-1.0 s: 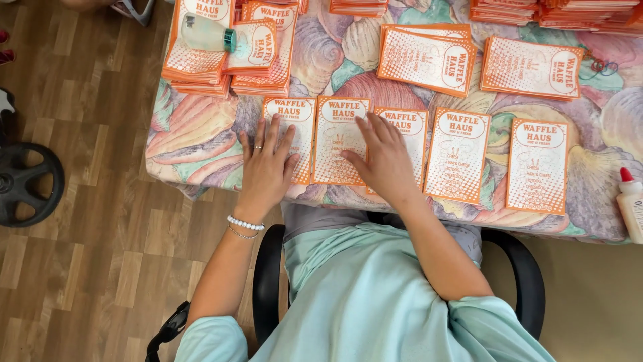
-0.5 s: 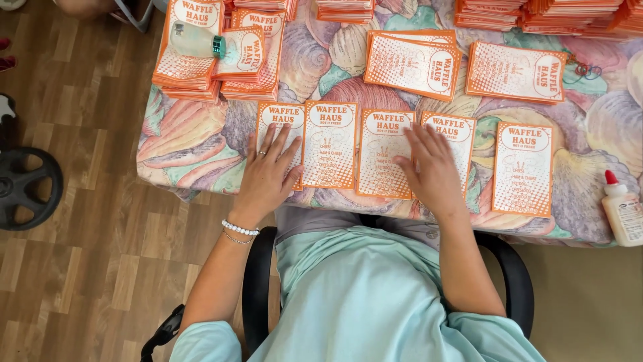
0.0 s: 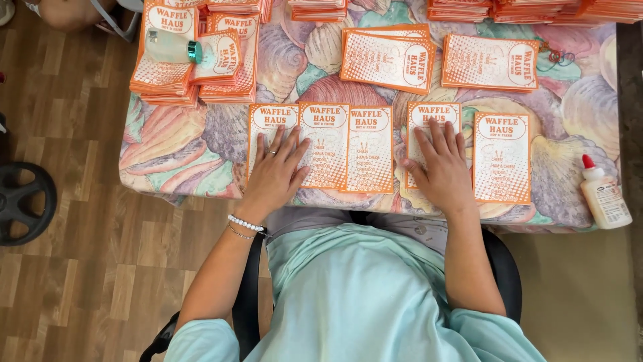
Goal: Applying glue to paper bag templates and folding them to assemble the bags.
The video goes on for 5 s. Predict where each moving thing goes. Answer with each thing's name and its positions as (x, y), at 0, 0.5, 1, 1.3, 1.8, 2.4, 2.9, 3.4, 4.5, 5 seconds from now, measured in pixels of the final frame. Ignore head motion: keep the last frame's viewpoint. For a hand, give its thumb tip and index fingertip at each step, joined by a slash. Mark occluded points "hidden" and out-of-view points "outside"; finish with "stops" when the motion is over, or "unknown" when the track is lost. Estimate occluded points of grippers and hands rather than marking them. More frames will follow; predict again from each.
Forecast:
orange and white paper bag template: (368, 149) (368, 149) (387, 143) stops
orange and white paper bag template: (433, 146) (438, 149) (446, 147) (453, 141) (453, 141) (453, 141) (453, 141) hidden hidden hidden
orange and white paper bag template: (501, 158) (501, 158) (501, 158) (501, 158) (506, 154) (501, 148) (474, 157) (479, 150) stops
white glue bottle with red tip: (605, 196) (605, 196) (605, 196) (605, 196) (605, 196) (605, 196) (605, 196) (605, 196) (603, 189) (641, 187)
left hand: (310, 168)/(311, 142) (302, 164)/(300, 135) (318, 159)/(318, 130) (301, 157)/(302, 126) (425, 226)/(447, 206) (472, 212)/(473, 169) (434, 173)/(433, 136) (410, 172)/(428, 165) (408, 203)/(423, 185) (408, 203)/(422, 186)
right hand: (399, 161)/(415, 131) (375, 176)/(382, 142) (378, 181)/(387, 144) (393, 172)/(408, 137) (517, 185)/(538, 187) (528, 177)/(539, 173) (479, 186)/(472, 175) (503, 174)/(508, 162) (574, 216)/(615, 189) (630, 196)/outside

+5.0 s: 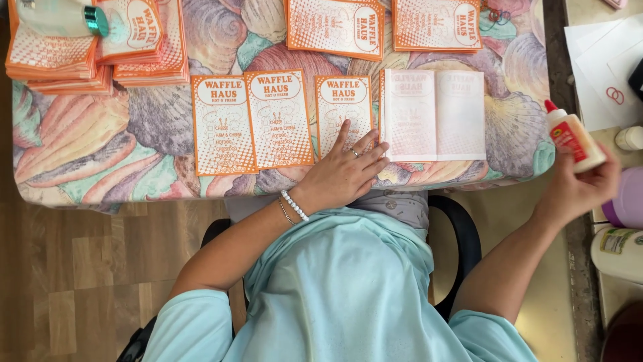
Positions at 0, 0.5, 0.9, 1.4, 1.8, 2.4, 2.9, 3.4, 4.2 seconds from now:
white glue bottle with red tip: (574, 139) (454, 141) (423, 138) (423, 140) (424, 141) (443, 141) (474, 142) (503, 145) (536, 141)
right hand: (567, 148)/(591, 141) (462, 148)/(466, 133) (427, 142)/(434, 122) (412, 145)/(428, 129) (414, 144)/(430, 131) (436, 144)/(452, 135) (467, 140)/(485, 133) (501, 142)/(519, 138) (540, 143)/(565, 132)

